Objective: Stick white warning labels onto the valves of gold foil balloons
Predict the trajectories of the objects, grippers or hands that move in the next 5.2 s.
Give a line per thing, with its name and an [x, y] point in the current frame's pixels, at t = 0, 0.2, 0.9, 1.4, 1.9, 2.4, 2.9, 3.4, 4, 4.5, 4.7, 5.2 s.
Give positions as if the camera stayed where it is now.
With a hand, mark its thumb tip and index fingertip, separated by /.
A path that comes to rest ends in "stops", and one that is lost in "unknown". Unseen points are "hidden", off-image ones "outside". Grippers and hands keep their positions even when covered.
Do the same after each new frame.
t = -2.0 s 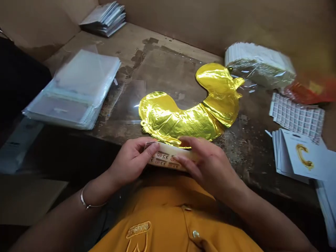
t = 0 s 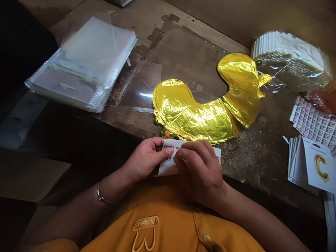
white warning label sheet: [173, 158] [186, 158] [171, 151] [171, 152] [171, 152] [170, 151] [174, 153] [180, 156] [180, 155] [180, 155] [182, 149] [186, 175]
gold foil C balloon: [215, 119] [215, 119] [215, 119] [215, 119] [215, 119] [215, 119] [214, 114] [218, 113] [230, 100] [240, 91] [243, 88] [243, 88]
left hand: [178, 151]/[177, 150] [171, 152]/[174, 150] [163, 145]/[171, 142] [163, 145]/[170, 142] [164, 144]/[170, 141] [162, 144]/[168, 143] [159, 140]/[163, 139] [176, 145]/[177, 143] [174, 143]/[178, 143] [175, 144]/[180, 144] [166, 135]/[165, 136] [180, 177]/[175, 140]
right hand: [183, 155]/[179, 153] [197, 127]/[195, 130] [179, 125]/[178, 129] [178, 125]/[177, 129] [174, 126]/[178, 129] [178, 136]/[171, 128] [180, 124]/[183, 131] [183, 124]/[184, 126] unknown

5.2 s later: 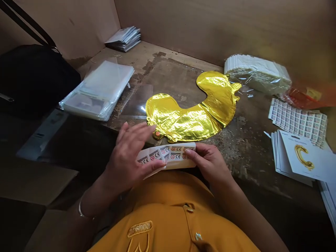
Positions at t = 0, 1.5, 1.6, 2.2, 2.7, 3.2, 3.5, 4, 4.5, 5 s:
white warning label sheet: [167, 157] [164, 155] [161, 155] [169, 157] [159, 162] [156, 160] [156, 159] [151, 158] [155, 144] [157, 144]
left hand: [163, 158]/[155, 129] [147, 148]/[146, 153] [144, 146]/[144, 152] [166, 153]/[164, 155] [167, 152]/[167, 155] [166, 149]/[165, 153] [164, 149]/[164, 153] [162, 145]/[160, 150] [151, 141]/[154, 144] [153, 143]/[154, 145]
right hand: [184, 151]/[183, 157] [186, 149]/[185, 149] [185, 149]/[185, 150] [178, 152]/[176, 150] [177, 150]/[175, 144] [176, 151]/[172, 144] [177, 149]/[174, 146] [174, 151]/[169, 153] [166, 121]/[167, 124] [165, 125]/[166, 129]

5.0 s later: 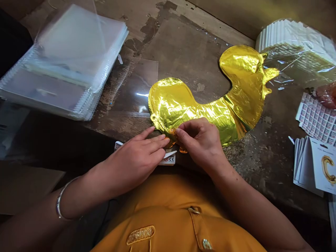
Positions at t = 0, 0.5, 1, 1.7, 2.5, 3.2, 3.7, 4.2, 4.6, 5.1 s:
white warning label sheet: [166, 158] [166, 159] [166, 161] [163, 162] [159, 165] [162, 164] [170, 173] [156, 188] [154, 187] [148, 192]
gold foil C balloon: [213, 115] [213, 115] [213, 115] [213, 120] [212, 120] [244, 87] stops
left hand: [160, 156]/[161, 158] [161, 156]/[162, 158] [163, 156]/[163, 158] [157, 159]/[156, 161] [162, 150]/[160, 152] [164, 149]/[168, 149] [166, 166]/[161, 154] [167, 175]/[167, 172] [170, 170]/[165, 173] [170, 166]/[161, 170]
right hand: [177, 129]/[177, 134] [176, 131]/[177, 135] [183, 137]/[177, 132] [176, 140]/[174, 141] [175, 137]/[171, 123] [289, 69]/[281, 63] [181, 164]/[182, 166] [179, 165]/[176, 162] [179, 164]/[175, 163] [177, 168]/[173, 165]

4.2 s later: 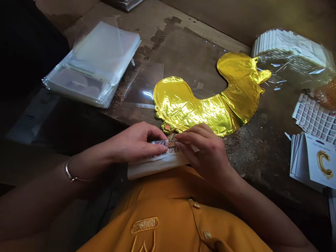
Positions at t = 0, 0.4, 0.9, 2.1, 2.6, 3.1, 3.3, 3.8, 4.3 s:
white warning label sheet: [159, 160] [157, 159] [152, 162] [170, 143] [170, 143] [171, 143] [168, 145] [169, 141] [175, 146]
gold foil C balloon: [207, 113] [207, 113] [207, 113] [207, 113] [207, 113] [207, 113] [207, 113] [210, 105] [213, 107]
left hand: [168, 150]/[168, 151] [171, 145]/[166, 150] [171, 143]/[164, 149] [162, 137]/[165, 140] [162, 137]/[165, 139] [164, 137]/[167, 138] [161, 138]/[162, 140] [158, 134]/[155, 136] [171, 138]/[169, 138]
right hand: [178, 142]/[176, 140] [178, 142]/[175, 141] [176, 146]/[173, 142] [177, 119]/[178, 124] [177, 120]/[177, 125] [188, 115]/[186, 110] [173, 131]/[168, 124] [176, 120]/[178, 125] [182, 120]/[179, 115]

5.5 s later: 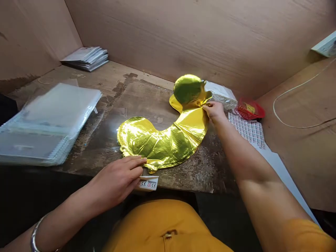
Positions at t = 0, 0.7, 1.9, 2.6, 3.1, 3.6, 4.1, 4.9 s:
white warning label sheet: [147, 183] [143, 189] [124, 203] [127, 203] [142, 187] stops
left hand: [139, 175]/[140, 179] [138, 185]/[136, 184] [135, 190]/[138, 189] [136, 189]/[139, 187] [132, 182]/[136, 183] [132, 181]/[137, 181] [132, 181]/[137, 180] [126, 183]/[131, 182]

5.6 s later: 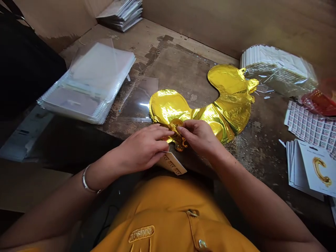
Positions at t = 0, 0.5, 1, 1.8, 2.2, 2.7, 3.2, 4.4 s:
gold foil C balloon: [205, 118] [199, 118] [233, 96] [229, 97] stops
left hand: [165, 151]/[167, 152] [167, 151]/[168, 153] [165, 149]/[167, 153] [168, 156]/[164, 157] [171, 153]/[171, 158] [169, 152]/[169, 162] [162, 159]/[167, 157] [159, 154]/[167, 152]
right hand: [178, 127]/[185, 137] [197, 121]/[191, 122] [273, 79]/[269, 79] [185, 155]/[186, 146] [176, 154]/[173, 150] [176, 161]/[170, 159] [188, 129]/[189, 132] [171, 132]/[172, 136]

